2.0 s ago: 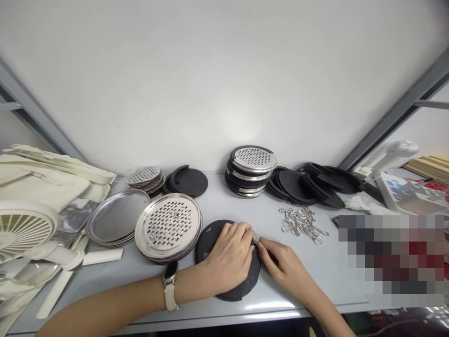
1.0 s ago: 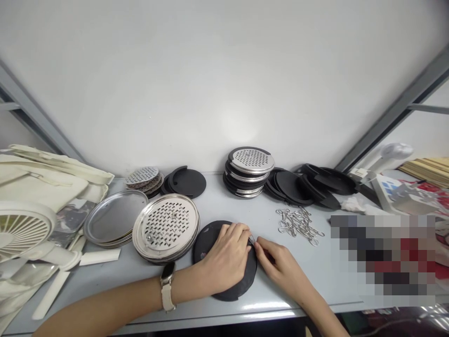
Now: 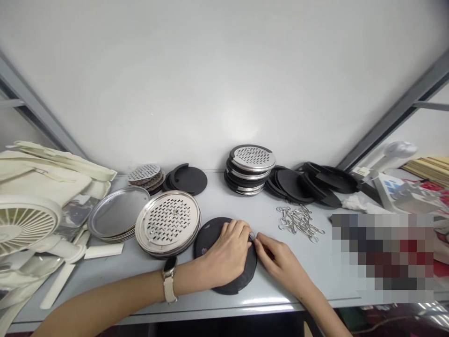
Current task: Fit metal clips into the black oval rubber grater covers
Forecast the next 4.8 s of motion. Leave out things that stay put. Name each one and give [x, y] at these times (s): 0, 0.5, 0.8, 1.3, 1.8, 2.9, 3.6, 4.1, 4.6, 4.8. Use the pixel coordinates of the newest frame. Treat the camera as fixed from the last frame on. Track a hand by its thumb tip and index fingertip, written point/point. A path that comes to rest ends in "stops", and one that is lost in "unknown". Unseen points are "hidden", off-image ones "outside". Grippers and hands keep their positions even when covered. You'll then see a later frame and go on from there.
left hand: [248, 242]/[254, 237] [248, 242]/[254, 238] [249, 242]/[256, 237] [249, 242]/[255, 236] [248, 242]/[255, 240] [248, 243]/[252, 243] stops

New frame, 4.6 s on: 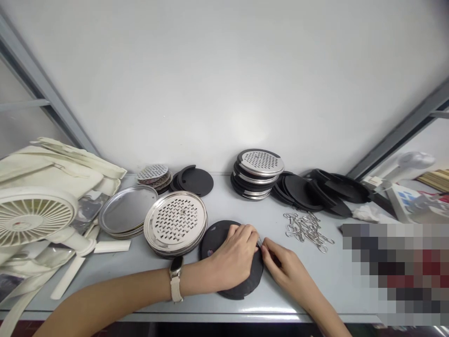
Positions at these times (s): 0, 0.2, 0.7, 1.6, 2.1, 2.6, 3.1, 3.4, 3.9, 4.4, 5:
small metal clip: [260, 243] [260, 244] [259, 243] [261, 243] [261, 244] [261, 241] [261, 243] [261, 243] [262, 243] [271, 235] [259, 241]
left hand: [255, 248]/[258, 251] [254, 248]/[257, 251] [254, 248]/[256, 251] [254, 248]/[261, 248] [253, 250]/[266, 250] [250, 248]/[267, 242] [251, 248]/[268, 243] [252, 249]/[269, 242] [250, 250]/[268, 242] [253, 245]/[262, 238] [255, 245]/[263, 240]
right hand: [262, 248]/[267, 261] [262, 248]/[267, 262] [262, 248]/[266, 262] [262, 246]/[263, 259] [262, 247]/[258, 254] [262, 247]/[265, 261] [262, 248]/[269, 263] [263, 249]/[269, 264] [263, 248]/[271, 264] [278, 238]/[281, 253] [262, 245]/[269, 259]

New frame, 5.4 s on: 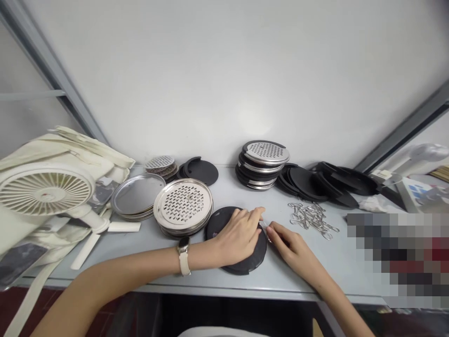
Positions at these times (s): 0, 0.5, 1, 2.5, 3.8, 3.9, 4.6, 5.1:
left hand: [258, 229]/[269, 215] [257, 230]/[268, 217] [258, 229]/[267, 220] [261, 235]/[272, 229] stops

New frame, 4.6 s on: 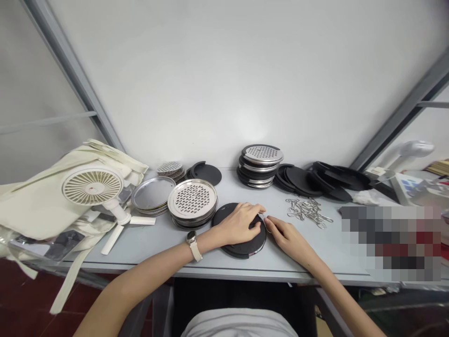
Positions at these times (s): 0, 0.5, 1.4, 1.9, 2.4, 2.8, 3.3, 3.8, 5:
left hand: [260, 223]/[267, 213] [259, 223]/[267, 216] [264, 231]/[272, 224] stops
right hand: [265, 220]/[267, 233] [264, 220]/[269, 235] [266, 224]/[268, 238] [265, 224]/[269, 238] [265, 225]/[270, 238] [264, 223]/[272, 238] stops

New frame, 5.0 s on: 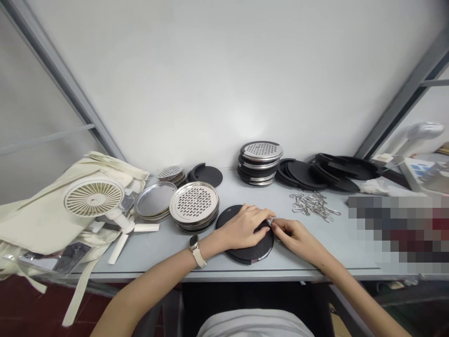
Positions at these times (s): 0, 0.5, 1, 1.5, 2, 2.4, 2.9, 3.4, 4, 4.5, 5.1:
right hand: [270, 225]/[279, 239] [269, 224]/[274, 238] [269, 224]/[268, 235] [269, 223]/[267, 234] [269, 225]/[269, 235] [270, 226]/[273, 237] [272, 228]/[278, 239] [273, 228]/[281, 239] [272, 228]/[287, 238] [270, 226]/[278, 241] [269, 226]/[280, 241]

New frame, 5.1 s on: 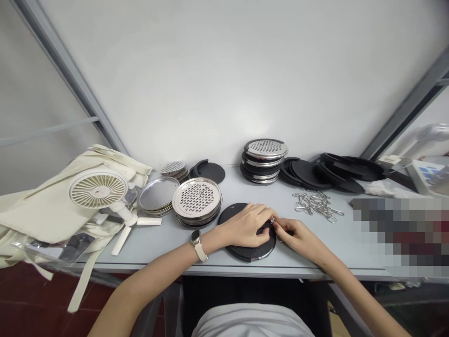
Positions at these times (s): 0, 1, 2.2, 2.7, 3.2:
right hand: [272, 224]/[281, 239] [271, 226]/[283, 238] [272, 223]/[280, 238] [270, 221]/[271, 233] [272, 224]/[286, 236]

